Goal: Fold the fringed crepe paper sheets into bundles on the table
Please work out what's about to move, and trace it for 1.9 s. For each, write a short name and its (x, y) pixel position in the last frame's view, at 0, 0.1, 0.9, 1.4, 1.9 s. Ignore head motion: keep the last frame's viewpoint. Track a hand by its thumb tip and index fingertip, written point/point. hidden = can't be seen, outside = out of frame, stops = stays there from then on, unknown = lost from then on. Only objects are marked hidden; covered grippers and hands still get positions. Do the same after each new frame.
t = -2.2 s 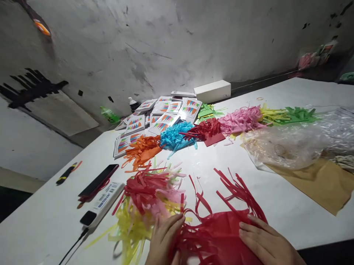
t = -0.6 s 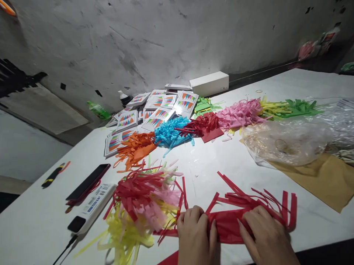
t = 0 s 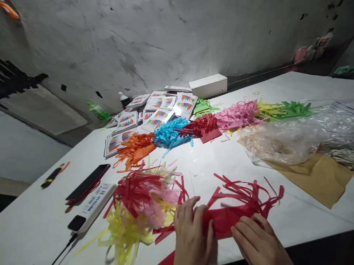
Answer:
red fringed crepe paper sheet: (223, 222) (226, 224) (227, 229) (219, 233) (226, 236)
left hand: (207, 221)/(210, 212) (214, 230)/(218, 222) (208, 229)/(213, 232) (218, 236)/(220, 238) (211, 238)/(213, 243)
right hand: (247, 236)/(232, 234) (244, 237)/(232, 236) (246, 215)/(238, 214) (233, 237)/(224, 238) (247, 226)/(238, 230)

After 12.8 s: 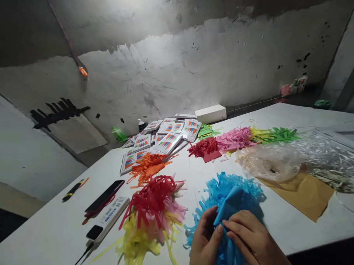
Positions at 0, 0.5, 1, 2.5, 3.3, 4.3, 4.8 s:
left hand: (222, 226)/(217, 209) (221, 230)/(215, 210) (216, 227)/(224, 217) (219, 218)/(225, 222) (218, 218)/(225, 218) (217, 218)/(224, 217) (218, 225)/(226, 224)
right hand: (236, 232)/(224, 225) (236, 231)/(223, 221) (236, 220)/(232, 227) (237, 214)/(233, 223) (234, 217)/(229, 226) (232, 221)/(232, 229) (233, 232)/(239, 232)

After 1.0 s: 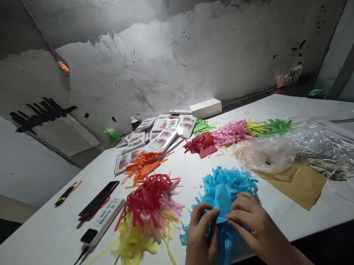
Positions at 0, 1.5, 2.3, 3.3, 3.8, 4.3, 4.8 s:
left hand: (211, 224)/(219, 213) (214, 214)/(220, 218) (213, 215)/(220, 214) (212, 215)/(219, 213) (213, 222)/(220, 221) stops
right hand: (231, 216)/(227, 223) (232, 210)/(228, 219) (229, 212)/(224, 223) (227, 217)/(227, 225) (228, 228)/(234, 228) (226, 219)/(230, 229) (229, 222)/(230, 230)

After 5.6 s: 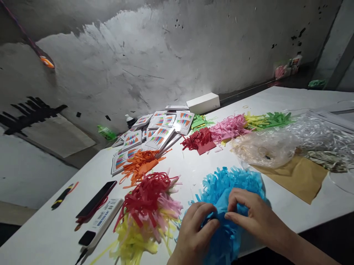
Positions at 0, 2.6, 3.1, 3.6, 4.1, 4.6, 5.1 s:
stack of blue fringed crepe paper: (226, 205) (174, 149) stops
blue fringed crepe paper sheet: hidden (250, 184) (251, 190) (252, 196) (238, 210) (222, 209) (227, 206)
left hand: (214, 219)/(220, 226) (242, 193)/(246, 175) (234, 211)/(221, 172) (255, 200)/(266, 209) (212, 229)/(215, 204) (219, 227)/(223, 219) (216, 226)/(222, 221)

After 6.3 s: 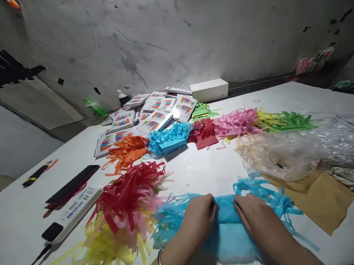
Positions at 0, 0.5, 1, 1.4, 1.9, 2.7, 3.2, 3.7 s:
left hand: (214, 206)/(215, 209) (214, 205)/(215, 205) (214, 206)/(215, 207) (213, 206)/(215, 207) (212, 204)/(215, 202) (219, 227)/(223, 224) (214, 208)/(213, 214) (223, 217)/(222, 212)
right hand: (237, 204)/(238, 213) (237, 200)/(231, 193) (237, 199)/(232, 199) (240, 197)/(234, 203) (234, 215)/(227, 215) (244, 226)/(233, 218) (245, 207)/(243, 214) (235, 219)/(233, 229)

